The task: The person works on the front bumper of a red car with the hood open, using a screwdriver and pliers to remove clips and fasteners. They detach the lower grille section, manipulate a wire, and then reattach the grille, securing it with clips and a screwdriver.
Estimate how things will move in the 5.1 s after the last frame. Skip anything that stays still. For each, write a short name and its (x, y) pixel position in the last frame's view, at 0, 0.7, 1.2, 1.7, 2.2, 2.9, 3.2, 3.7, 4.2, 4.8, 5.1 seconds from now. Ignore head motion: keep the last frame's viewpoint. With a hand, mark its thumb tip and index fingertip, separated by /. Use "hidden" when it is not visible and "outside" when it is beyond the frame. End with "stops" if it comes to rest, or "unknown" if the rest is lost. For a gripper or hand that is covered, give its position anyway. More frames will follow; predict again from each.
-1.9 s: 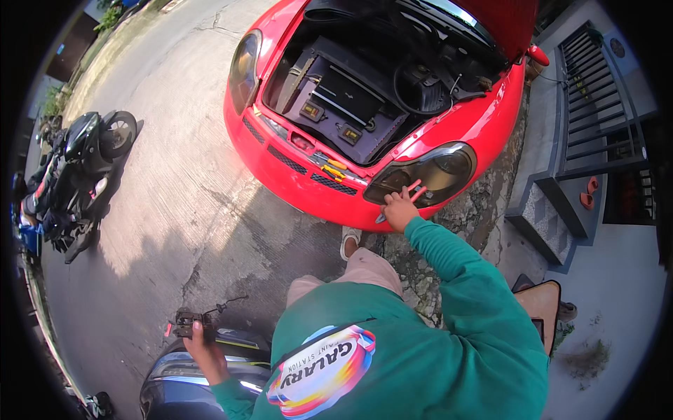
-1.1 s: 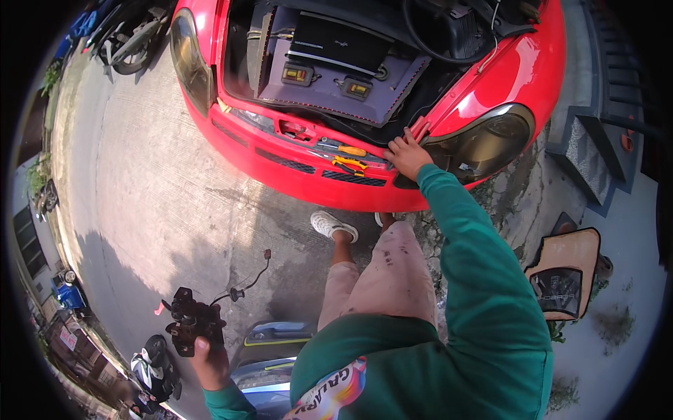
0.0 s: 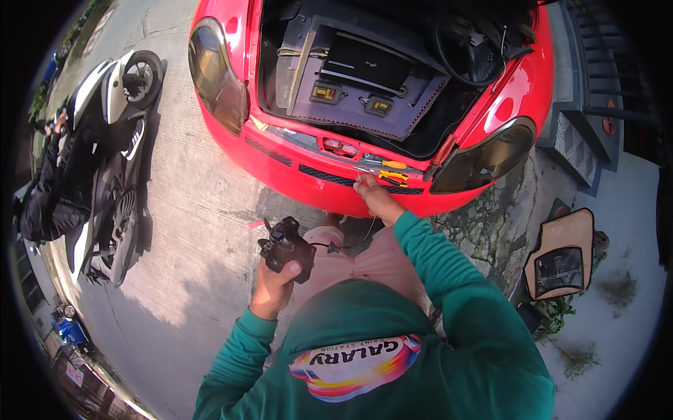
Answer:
black hood latch assembly with wire: (287, 250) (302, 250) (323, 236) (334, 242) (322, 247) (288, 238) (276, 237) (297, 217) (300, 213) (312, 216) (315, 219)
left hand: (296, 263)/(296, 235) (312, 266)/(307, 245) (332, 259)/(324, 227) (346, 267)/(330, 229) (338, 281)/(322, 234) (301, 259)/(296, 231) (289, 258)/(283, 224) (305, 232)/(305, 202) (312, 229)/(305, 202) (321, 233)/(319, 201) (324, 238)/(322, 204)
right hand: (354, 184)/(354, 186) (347, 175)/(349, 176) (361, 173)/(360, 174) (369, 178)/(366, 166) (351, 163)/(346, 158) (339, 147)/(333, 147) (341, 144)/(335, 144) (352, 138)/(349, 137) (348, 143)/(344, 143) (344, 153)/(348, 142) (344, 157)/(347, 148)

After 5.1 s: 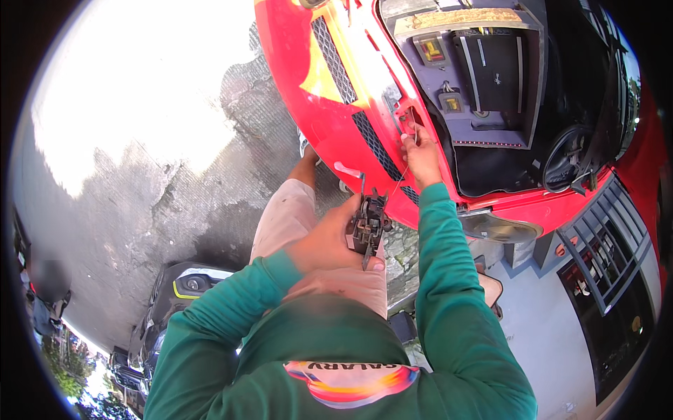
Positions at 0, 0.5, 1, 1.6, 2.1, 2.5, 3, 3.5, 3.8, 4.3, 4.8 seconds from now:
black hood latch assembly with wire: (367, 224) (363, 233) (348, 224) (349, 225) (340, 227) (346, 232) (355, 232) (363, 245) (344, 240) (368, 253) (374, 242)
left hand: (381, 269)/(380, 202) (371, 276)/(375, 205) (354, 271)/(359, 201) (355, 271)/(361, 199) (350, 271)/(351, 199) (355, 278)/(349, 212) (366, 277)/(356, 214) (368, 273)/(372, 225) (354, 285)/(340, 213) (371, 296)/(370, 226) (380, 279)/(370, 227)
right hand: (402, 135)/(407, 125) (379, 123)/(392, 102) (380, 112)/(385, 100) (386, 115)/(391, 104) (380, 132)/(399, 120) (393, 146)/(391, 139) (362, 194)/(344, 189) (362, 219)/(346, 212) (359, 225)/(354, 227) (365, 229)/(361, 219) (383, 283)/(369, 229)

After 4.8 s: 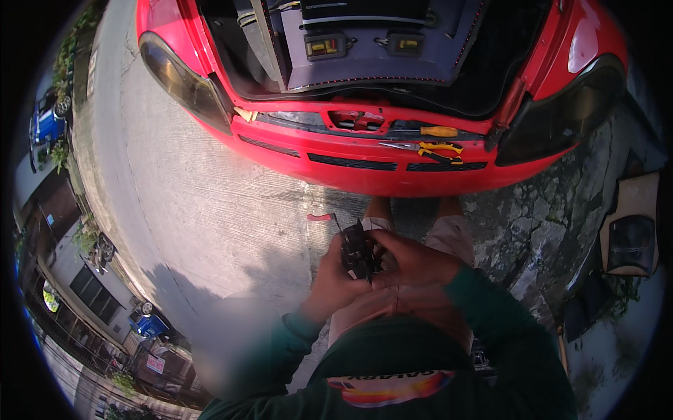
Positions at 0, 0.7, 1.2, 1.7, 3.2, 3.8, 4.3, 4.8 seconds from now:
black hood latch assembly with wire: (359, 252) (382, 256) (402, 256) (393, 254) (425, 249) (384, 235) (315, 226) (320, 229)
left hand: (386, 285)/(363, 238) (357, 296)/(359, 244) (249, 126)/(241, 122) (246, 184)/(242, 184) (300, 141)/(304, 124) (300, 141)/(307, 129) (300, 257)/(313, 204) (314, 226)/(328, 202)
right hand: (372, 290)/(359, 240) (391, 277)/(366, 245) (407, 277)/(390, 244) (395, 274)/(380, 241) (425, 275)/(411, 240) (384, 259)/(374, 231) (305, 246)/(309, 212) (348, 230)/(350, 204)

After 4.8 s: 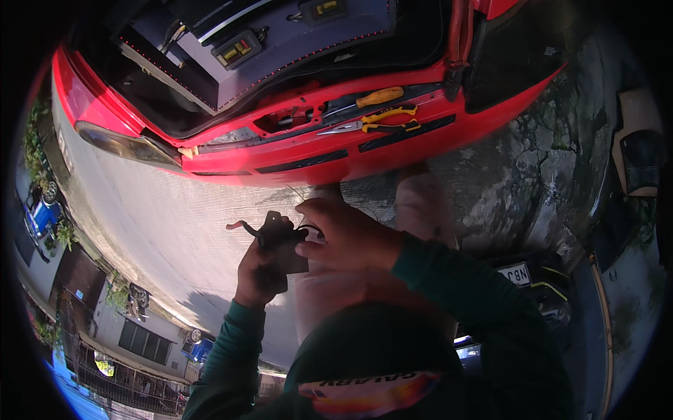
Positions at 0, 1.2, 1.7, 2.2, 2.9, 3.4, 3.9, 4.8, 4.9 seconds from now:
black hood latch assembly with wire: (280, 250) (272, 278) (266, 271) (277, 267) (299, 269) (304, 266) (303, 264) (286, 277) (281, 275)
left hand: (269, 253)/(283, 216) (256, 288)/(283, 256) (256, 282)/(274, 247) (273, 278)/(276, 242) (296, 283)/(301, 246) (302, 282)/(306, 246) (300, 279)/(307, 246) (283, 293)/(288, 256) (278, 289)/(282, 249)
right hand: (307, 244)/(304, 213) (306, 116)/(300, 103) (335, 93)/(329, 85) (325, 83)/(320, 76) (323, 92)/(320, 85) (322, 96)/(318, 90) (325, 89)/(334, 87) (304, 106)/(306, 92) (303, 111)/(303, 99)

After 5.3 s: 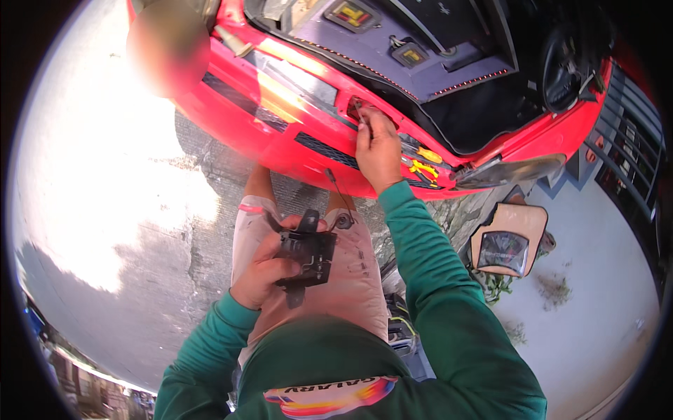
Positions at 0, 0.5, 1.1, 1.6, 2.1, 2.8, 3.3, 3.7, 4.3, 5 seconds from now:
black hood latch assembly with wire: (306, 257) (295, 263) (321, 267) (325, 283) (377, 305) (427, 269) (393, 308) (353, 312) (474, 245) (486, 177)
left hand: (294, 271)/(316, 224) (292, 283)/(296, 218) (324, 293)/(316, 214) (327, 313)/(318, 231) (379, 314)/(379, 254) (380, 317)/(386, 251) (180, 269)/(178, 262) (230, 324)/(228, 289) (314, 185)/(327, 172) (307, 115)/(316, 91)
right hand: (364, 126)/(363, 114) (352, 134)/(355, 115) (351, 129)/(350, 126) (370, 137)/(369, 129) (347, 156)/(374, 138) (424, 295)/(424, 249) (402, 327)/(386, 291) (352, 329)/(345, 299) (467, 272)/(474, 230) (491, 204)/(491, 183)

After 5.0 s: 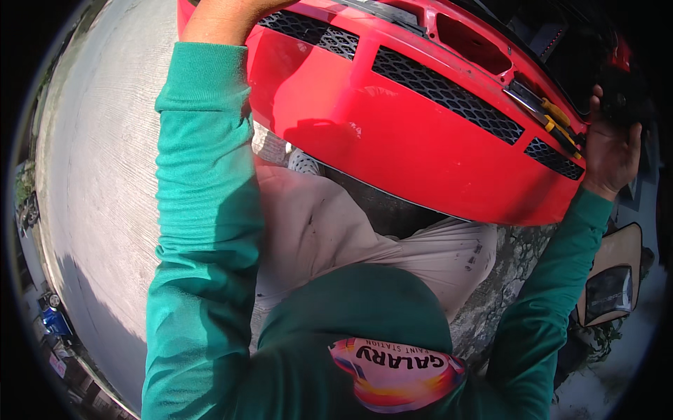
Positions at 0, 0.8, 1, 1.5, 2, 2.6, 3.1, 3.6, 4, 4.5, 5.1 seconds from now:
black hood latch assembly with wire: (620, 97) (596, 71) (618, 85) (648, 136) (624, 138) (557, 121) (477, 129) (442, 125) (432, 120) (425, 81) (442, 53)
left hand: outside outside outside outside outside outside outside (378, 127)/(442, 73) (377, 145)/(419, 71) (369, 96)/(405, 52) (401, 68)/(409, 39)
right hand: (641, 134)/(629, 96) (618, 102)/(599, 76) (640, 123)/(619, 83) unknown

